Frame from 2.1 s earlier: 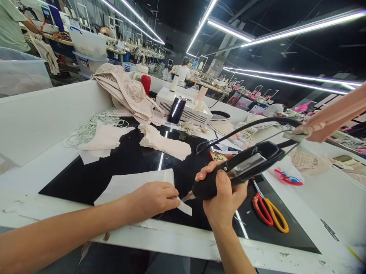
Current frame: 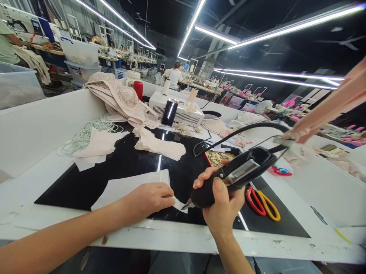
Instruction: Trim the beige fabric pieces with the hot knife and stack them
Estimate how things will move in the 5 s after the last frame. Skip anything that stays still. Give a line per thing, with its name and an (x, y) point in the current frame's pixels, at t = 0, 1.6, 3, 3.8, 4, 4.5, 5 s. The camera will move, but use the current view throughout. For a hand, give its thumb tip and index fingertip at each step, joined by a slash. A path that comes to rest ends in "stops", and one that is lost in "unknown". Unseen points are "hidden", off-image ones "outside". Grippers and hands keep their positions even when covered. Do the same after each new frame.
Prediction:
black hot knife: (232, 177) (225, 161) (211, 157) (219, 158) (217, 157) (218, 162) (217, 164)
thin beige fabric piece: (136, 187) hidden (137, 206) (137, 206) (136, 207) (134, 208) (133, 209)
right hand: (212, 175)/(221, 165) (213, 160)/(217, 159) (195, 157)/(200, 156) (203, 157)/(208, 156) (201, 157)/(206, 156) (201, 162)/(205, 159) (201, 165)/(204, 160)

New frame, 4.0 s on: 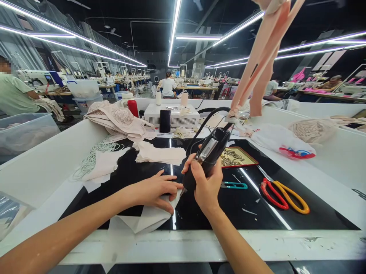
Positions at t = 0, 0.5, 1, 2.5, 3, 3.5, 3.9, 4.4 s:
black hot knife: (206, 156) (207, 160) (206, 162) (202, 164) (202, 163) (215, 168) (221, 172) (226, 174)
thin beige fabric piece: (143, 219) (140, 221) (140, 222) (156, 217) (167, 203) (161, 210) (156, 216) (155, 218)
left hand: (176, 215)/(168, 204) (177, 215)/(169, 204) (171, 218)/(169, 204) (166, 200)/(167, 200) (155, 209)/(167, 213) (155, 199)/(167, 200) (168, 189)/(176, 189) (165, 193)/(172, 194)
right hand: (190, 159)/(197, 157) (189, 164)/(196, 160) (189, 167)/(194, 161) (181, 169)/(190, 166) (180, 170)/(191, 156) (193, 169)/(203, 159) (199, 173)/(208, 162) (203, 177)/(211, 166)

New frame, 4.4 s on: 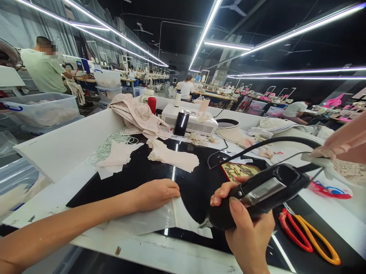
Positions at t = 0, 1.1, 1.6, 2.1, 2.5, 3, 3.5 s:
black hot knife: (257, 196) (215, 160) (217, 160) (219, 165) (231, 170) (226, 171) (232, 173)
left hand: (173, 196)/(180, 200) (169, 200)/(177, 202) (168, 199)/(177, 202) (167, 197)/(176, 203) (175, 206)/(178, 210) (172, 207)/(177, 212) (171, 207)/(177, 213)
right hand: (228, 193)/(237, 182) (198, 159)/(207, 153) (198, 159)/(207, 154) (200, 162)/(210, 157) (210, 166)/(219, 159) (206, 168)/(215, 161) (210, 170)/(219, 163)

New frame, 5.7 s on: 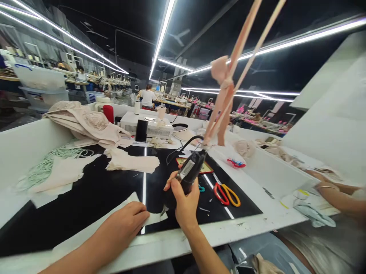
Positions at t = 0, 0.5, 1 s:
black hot knife: (188, 174) (188, 179) (180, 174)
left hand: (140, 218)/(148, 222) (143, 223)/(147, 225) (142, 225)/(147, 226)

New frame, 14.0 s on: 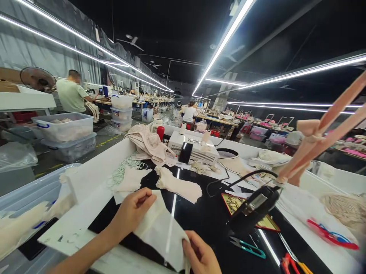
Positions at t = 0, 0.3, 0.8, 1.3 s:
thin beige fabric piece: (161, 231) (178, 187) (177, 186) (173, 181)
left hand: (157, 194)/(151, 205) (167, 168)/(164, 176) (167, 171)/(163, 174) (169, 164)/(166, 163)
right hand: (182, 232)/(176, 236) (193, 189)/(190, 193) (190, 183)/(191, 188) (184, 184)/(185, 179)

